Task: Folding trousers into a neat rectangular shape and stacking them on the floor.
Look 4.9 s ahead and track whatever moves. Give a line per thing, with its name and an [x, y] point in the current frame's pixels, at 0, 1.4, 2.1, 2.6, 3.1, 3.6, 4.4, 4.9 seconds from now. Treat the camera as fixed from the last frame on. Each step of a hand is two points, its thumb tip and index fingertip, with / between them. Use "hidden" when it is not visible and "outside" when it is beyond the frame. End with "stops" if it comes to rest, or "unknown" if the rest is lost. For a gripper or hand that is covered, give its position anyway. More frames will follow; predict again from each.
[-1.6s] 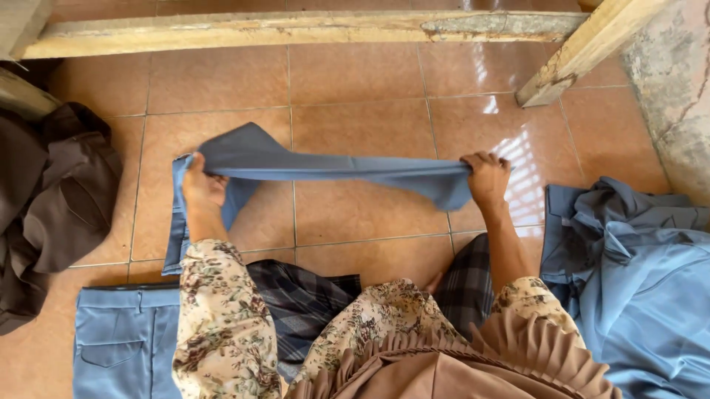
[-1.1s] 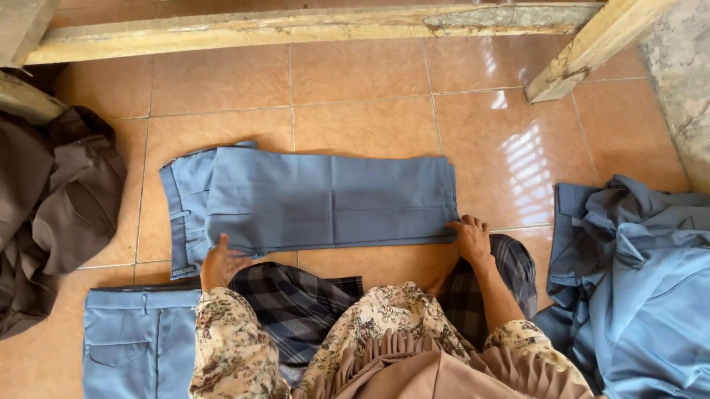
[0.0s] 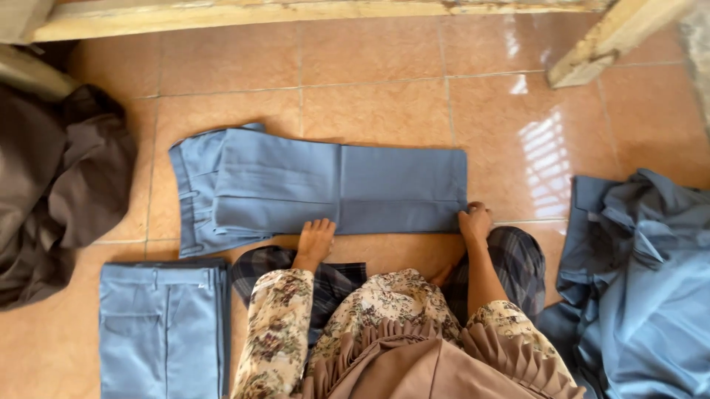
blue trousers: [316, 191] [330, 190] [327, 196] [377, 186] [367, 187] [362, 188] [329, 203] [370, 194]
left hand: [330, 236]/[329, 228] [388, 192]/[395, 196] [339, 220]/[336, 199] [407, 221]/[399, 203] [314, 206]/[315, 207] [312, 228]/[286, 219] [298, 230]/[288, 216] [363, 214]/[352, 208]
right hand: [461, 211]/[471, 207] [414, 160]/[432, 133] [455, 212]/[472, 201] [475, 166]/[481, 152] [360, 213]/[362, 191] [369, 251]/[383, 214] [376, 258]/[361, 225] [386, 235]/[381, 240]

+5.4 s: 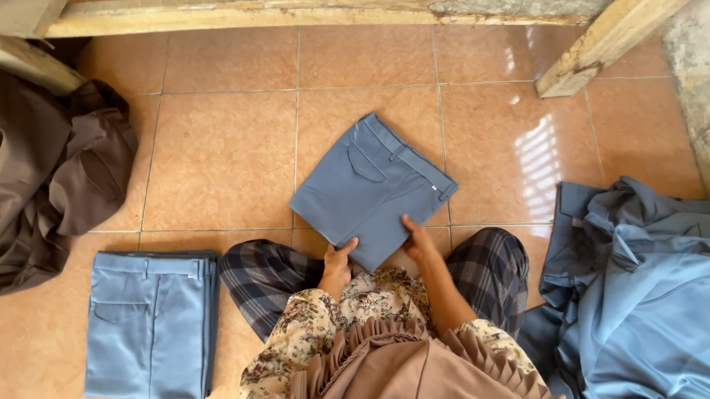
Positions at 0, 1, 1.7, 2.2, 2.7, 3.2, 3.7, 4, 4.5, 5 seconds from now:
blue trousers: [373, 191] [144, 281] [171, 331] [157, 343] [150, 331] stops
blue trousers: hidden hidden hidden hidden hidden hidden hidden [689, 359] [689, 359] [699, 342]
left hand: [360, 237]/[336, 237] [103, 380]/[83, 371] outside outside [178, 296]/[147, 302] [253, 219]/[227, 210] [356, 194]/[340, 175] [448, 202]/[442, 177] [562, 250]/[565, 229] [583, 249]/[595, 247]
right hand: [406, 212]/[408, 218] [166, 209]/[183, 192] [202, 289]/[218, 267] [189, 294]/[179, 276] [199, 278]/[190, 257] [282, 212]/[282, 189] [386, 195]/[398, 175] [479, 208]/[499, 195] [701, 320]/outside outside

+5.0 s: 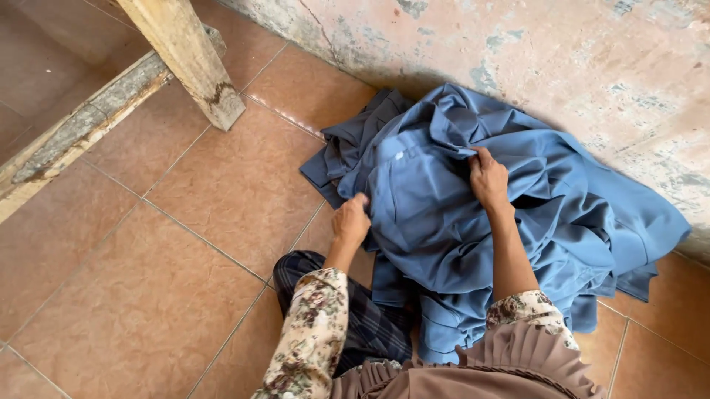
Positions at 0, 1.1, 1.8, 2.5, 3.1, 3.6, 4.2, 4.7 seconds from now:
blue trousers: [472, 188] [427, 200] [390, 229] [275, 198] [269, 256] [184, 355] outside outside
left hand: [361, 213]/[365, 204] [267, 210]/[269, 205] [206, 246]/[171, 254] [44, 287]/[13, 295] outside outside outside outside
right hand: [471, 159]/[466, 154] [319, 212]/[314, 201] [325, 262]/[323, 261] [262, 195]/[253, 195] [230, 332]/[231, 337] outside [212, 398]/outside [275, 288]/[293, 265]

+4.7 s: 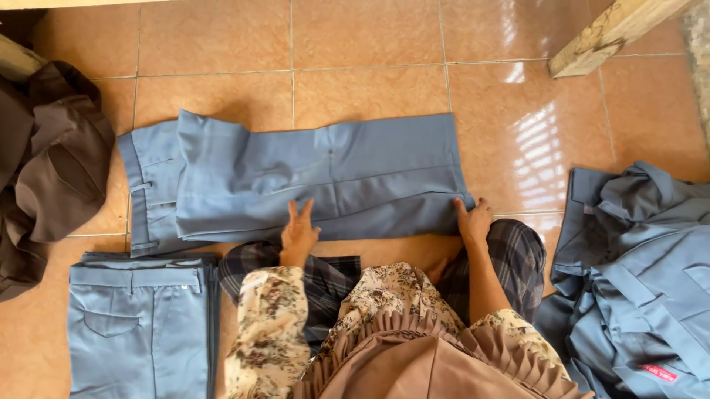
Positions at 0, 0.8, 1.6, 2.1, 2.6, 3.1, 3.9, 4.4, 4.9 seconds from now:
blue trousers: [300, 183] [299, 157] [299, 159] [306, 156] [306, 177] [300, 183] [310, 175] [361, 176] [322, 181]
left hand: [314, 228]/[308, 201] [287, 206]/[288, 190] [304, 196]/[301, 185] [261, 181]/[263, 174] [289, 209]/[290, 205] [300, 234]/[297, 227] [315, 237]/[312, 203] [429, 233]/[433, 199] [347, 177]/[368, 180]
right hand: [456, 199]/[481, 198] [462, 163]/[473, 162] [434, 115]/[452, 106] [454, 101]/[468, 85] [466, 193]/[478, 184] [457, 198]/[481, 197] [494, 184]/[508, 179] [582, 129]/[586, 104] [387, 177]/[396, 142]

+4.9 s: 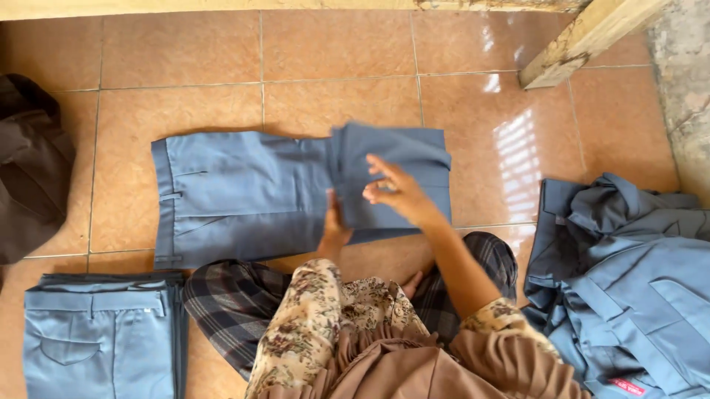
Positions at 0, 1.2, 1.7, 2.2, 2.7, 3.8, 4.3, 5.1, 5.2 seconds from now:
blue trousers: [305, 194] [299, 186] [310, 182] [314, 186] [314, 197] [300, 205] [363, 205] [331, 200] [334, 199]
left hand: [331, 189]/[352, 191] [423, 165]/[417, 157] [428, 146]/[421, 145] [409, 123]/[398, 106] [310, 202]/[291, 196] [329, 228]/[323, 213] [413, 218]/[407, 202] [296, 229]/[278, 217] [299, 231]/[281, 219]
right hand: [370, 191]/[378, 156] [421, 200]/[424, 199] [423, 205]/[427, 208] [444, 206]/[450, 193] [422, 197]/[432, 203] [442, 199]/[453, 200] [460, 152]/[472, 154] [373, 244]/[378, 222] [377, 238]/[381, 222]

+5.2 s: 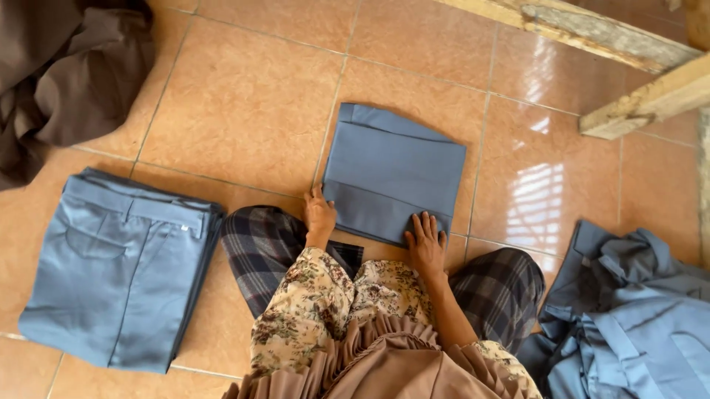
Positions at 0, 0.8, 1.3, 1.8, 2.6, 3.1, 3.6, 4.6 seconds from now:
blue trousers: [393, 177] [411, 171] [413, 162] [415, 165] [401, 194] [395, 206] [423, 178] [389, 215]
left hand: [332, 203]/[319, 186] [368, 195]/[365, 175] [365, 196]/[364, 174] [367, 193]/[367, 173] [344, 202]/[333, 186] [362, 214]/[332, 214] [457, 190]/[438, 168] [362, 235]/[352, 222]
right hand: [409, 231]/[416, 217] [447, 201]/[465, 191] [424, 154]/[436, 133] [406, 193]/[417, 175] [418, 234]/[439, 215] [398, 263]/[408, 224] [407, 236]/[401, 231] [473, 207]/[472, 211]

